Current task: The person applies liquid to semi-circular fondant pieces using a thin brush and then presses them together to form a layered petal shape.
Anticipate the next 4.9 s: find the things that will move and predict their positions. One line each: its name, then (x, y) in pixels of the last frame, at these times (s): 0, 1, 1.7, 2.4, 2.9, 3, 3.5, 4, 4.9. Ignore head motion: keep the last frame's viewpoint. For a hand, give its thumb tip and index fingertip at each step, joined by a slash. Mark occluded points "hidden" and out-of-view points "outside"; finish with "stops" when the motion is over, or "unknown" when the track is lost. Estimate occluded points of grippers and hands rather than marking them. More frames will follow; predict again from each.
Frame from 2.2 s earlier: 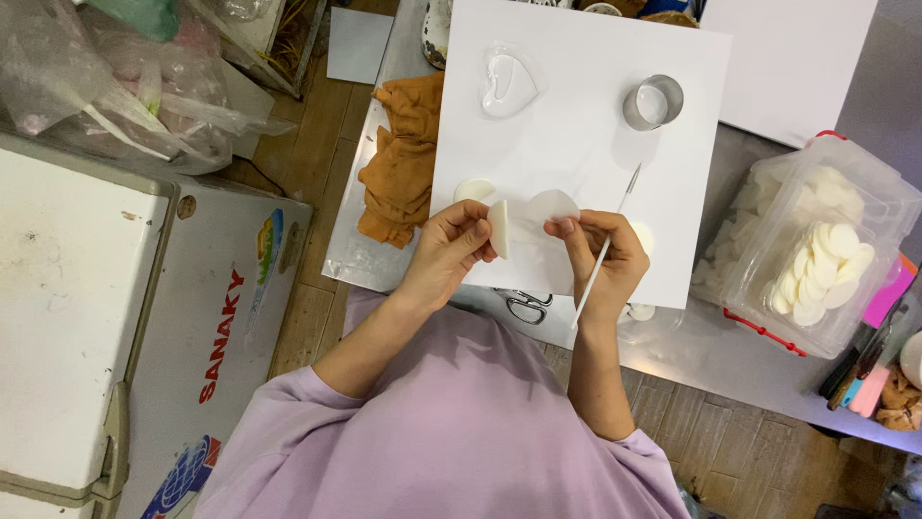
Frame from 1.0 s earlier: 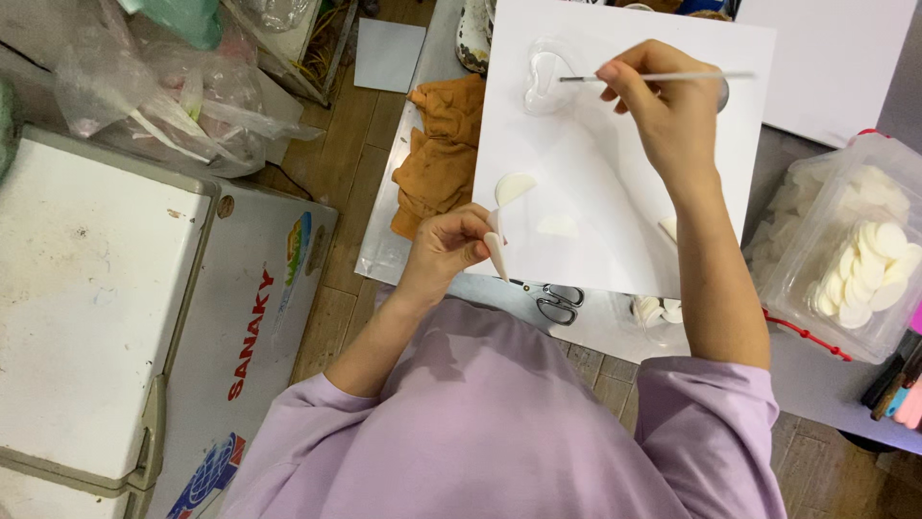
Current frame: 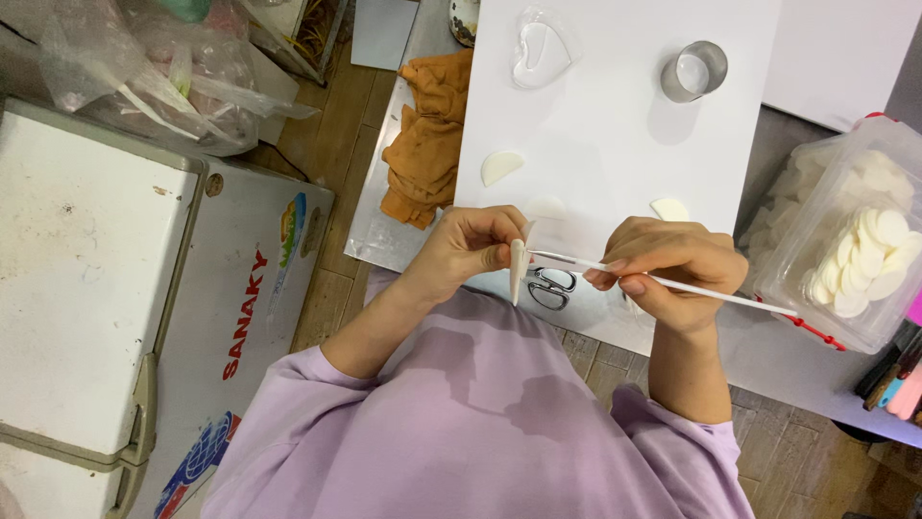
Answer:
thin white brush: (663, 283) (674, 318) (622, 266) (645, 256) (628, 246) (626, 245) (630, 245) (623, 248) (627, 290)
layered white semicircular fondant petal: (517, 265) (522, 258) (573, 250) (565, 244) (555, 228) (555, 226) (556, 225) (557, 222) (552, 285)
left hand: (515, 254)/(519, 255) (517, 246)/(520, 251) (557, 260)/(554, 253) (552, 231)/(540, 219) (537, 226)/(529, 231) (537, 226)/(530, 230) (537, 228)/(533, 227) (552, 243)/(543, 233) (548, 286)/(552, 255)
right hand: (620, 278)/(621, 266) (611, 310)/(620, 302) (561, 269)/(582, 265) (583, 253)/(612, 244) (568, 234)/(588, 223) (567, 232)/(586, 222) (570, 229)/(590, 218) (566, 231)/(586, 222) (556, 302)/(581, 279)

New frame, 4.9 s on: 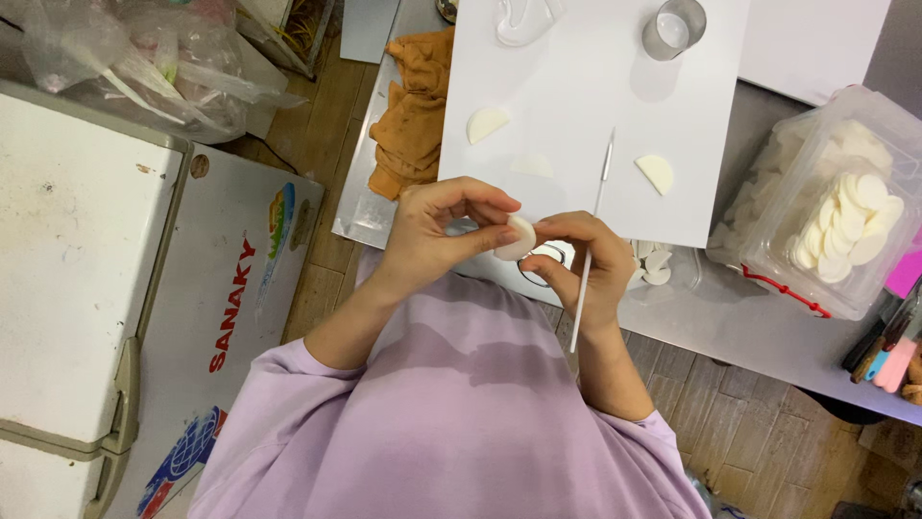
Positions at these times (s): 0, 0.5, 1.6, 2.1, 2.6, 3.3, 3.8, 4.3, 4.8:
thin white brush: (591, 241) (587, 259) (577, 261) (666, 297) (842, 237) (905, 240) (624, 94) (664, 111) (653, 183)
layered white semicircular fondant petal: (516, 238) (528, 249) (521, 205) (539, 165) (555, 144) (555, 144) (555, 144) (548, 141) (550, 194)
stack of round white fondant discs: hidden hidden hidden hidden (852, 200) (914, 186) (609, 57) (614, 43) (614, 43)
thin round white fondant disc: hidden hidden hidden hidden hidden hidden hidden (607, 68) (596, 150)
left hand: (510, 236)/(513, 205) (535, 233)/(524, 232) (507, 199)/(506, 189) (534, 162)/(537, 153) (556, 171)/(557, 162) (527, 150)/(526, 141) (492, 155)/(487, 148) (531, 153)/(526, 141) (540, 207)/(539, 190)
right hand: (522, 257)/(545, 232) (530, 252)/(545, 248) (547, 233)/(558, 224) (662, 256)/(665, 250) (822, 216)/(848, 219) (905, 215)/(908, 210) (622, 81)/(617, 75) (627, 86)/(638, 80) (613, 156)/(620, 147)

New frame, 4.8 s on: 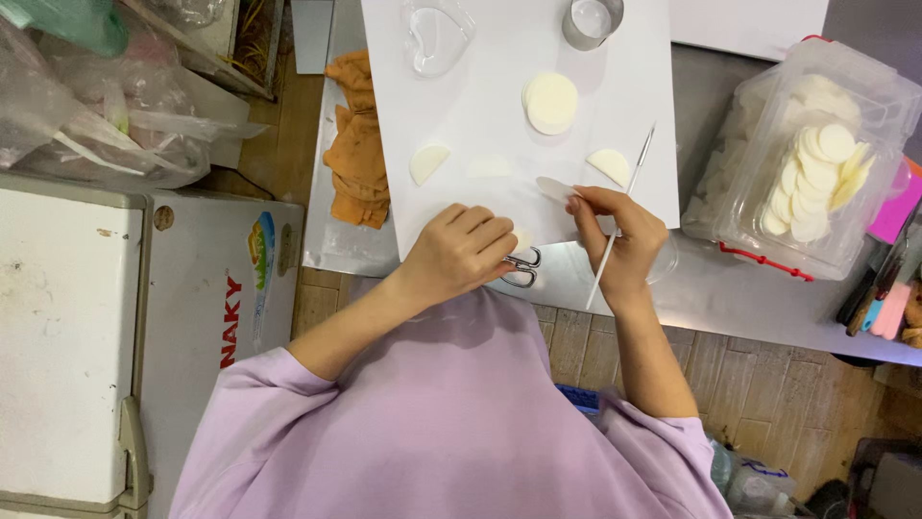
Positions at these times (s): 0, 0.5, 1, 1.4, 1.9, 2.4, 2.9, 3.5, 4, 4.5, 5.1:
thin white brush: (619, 218) (587, 246) (578, 244) (571, 248) (567, 252) (560, 254) (559, 245) (570, 252) (564, 251) (565, 248) (570, 239)
layered white semicircular fondant petal: (517, 242) (512, 209) (514, 209) (512, 209) (512, 209) (516, 211) (525, 240) (535, 238) (532, 238) (519, 249) (518, 249)
thin round white fondant disc: (556, 190) (521, 217) (514, 217) (512, 219) (512, 219) (515, 218) (524, 248) hidden hidden hidden hidden
left hand: (509, 255)/(504, 242) (497, 207)/(495, 192) (499, 210)/(498, 193) (498, 207)/(497, 188) (497, 210)/(502, 186) (496, 220)/(508, 200) (511, 237)/(512, 218) (522, 260)/(527, 233) (514, 248)/(523, 223) (505, 241)/(517, 224) (506, 236)/(517, 230)
right hand: (575, 194)/(580, 184) (543, 221)/(548, 213) (532, 224)/(538, 214) (530, 233)/(530, 215) (528, 231)/(528, 209) (525, 233)/(524, 204) (521, 241)/(528, 232) (527, 245)/(540, 241) (525, 247)/(533, 239) (536, 257)/(529, 244) (497, 281)/(531, 225)

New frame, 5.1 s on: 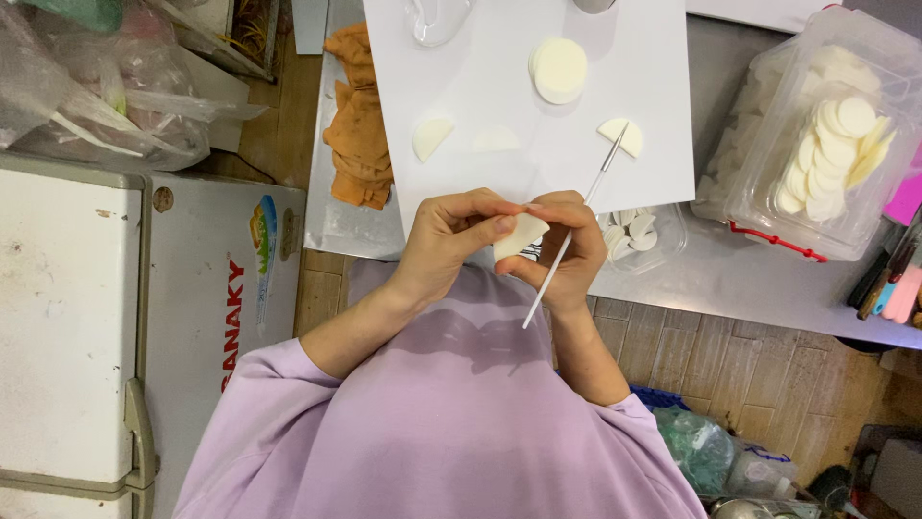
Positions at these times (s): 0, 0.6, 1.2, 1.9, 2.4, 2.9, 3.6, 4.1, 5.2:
thin white brush: (575, 226) (586, 235) (558, 230) (570, 245) stops
layered white semicircular fondant petal: (520, 236) (520, 243) (511, 205) (526, 228) (533, 228) (535, 226) (522, 236) (524, 232) (516, 230)
left hand: (508, 223)/(520, 217) (509, 229)/(521, 222) (496, 207)/(495, 189) (527, 245)/(541, 208) (535, 255)/(525, 231) (532, 264)/(519, 236) (520, 276)/(518, 205) (516, 269)/(522, 214) (507, 250)/(508, 223)
right hand: (499, 270)/(535, 212) (555, 227)/(544, 218) (512, 219)/(525, 191) (536, 223)/(530, 209) (540, 224)/(530, 215) (541, 222)/(527, 212) (535, 248)/(520, 202) (537, 247)/(535, 198) (519, 242)/(531, 200)

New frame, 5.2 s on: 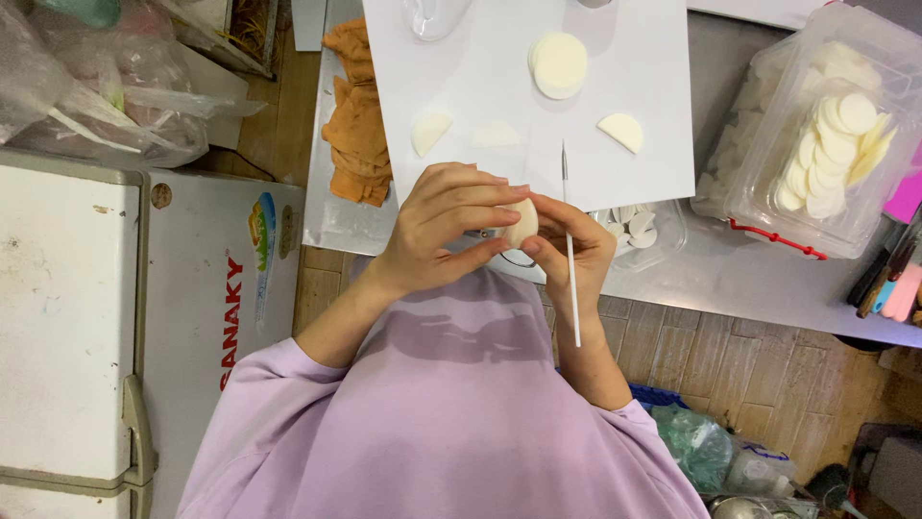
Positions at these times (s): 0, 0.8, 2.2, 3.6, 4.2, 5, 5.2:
thin white brush: (571, 244) (567, 244) (588, 249) (575, 247) (567, 245) (550, 250) (558, 252)
layered white semicircular fondant petal: (519, 222) (513, 224) hidden (520, 11) stops
thin round white fondant disc: hidden hidden (559, 64) (522, 250) (523, 248) (525, 257) (521, 261)
left hand: (510, 244)/(511, 216) (520, 263)/(518, 197) (546, 91)/(573, 29) (517, 272)/(502, 260) (515, 279)/(496, 260) (513, 272)/(484, 274) (510, 271)/(481, 273)
right hand: (522, 237)/(534, 196) (518, 246)/(537, 186) (550, 225)/(557, 197) (535, 284)/(534, 236) (527, 275)/(530, 234) (536, 289)/(521, 237) (531, 303)/(524, 248)

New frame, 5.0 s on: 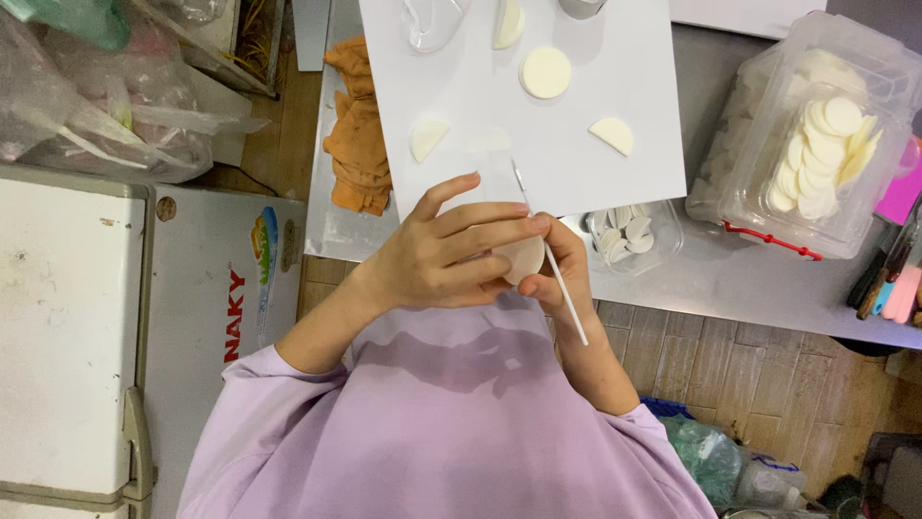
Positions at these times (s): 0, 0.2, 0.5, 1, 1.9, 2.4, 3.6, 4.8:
thin white brush: (547, 251) (555, 253) (553, 256) (568, 253) (564, 259) (542, 245) (570, 243) (571, 236)
thin round white fondant disc: (523, 258) (519, 262) (519, 269) (517, 249) (519, 246) (487, 231) (498, 224) (503, 221)
left hand: (510, 272)/(482, 274) (508, 271)/(480, 273) (518, 287)/(487, 281) (507, 280)/(500, 249) (508, 241)/(495, 218) (480, 217)/(486, 204) (500, 228)/(483, 197) (497, 208)/(496, 196)
right hand: (534, 289)/(519, 240) (529, 303)/(523, 250) (534, 299)/(512, 244) (508, 265)/(522, 227) (515, 247)/(519, 243) (490, 243)/(500, 227) (514, 231)/(525, 225) (524, 227)/(527, 212)

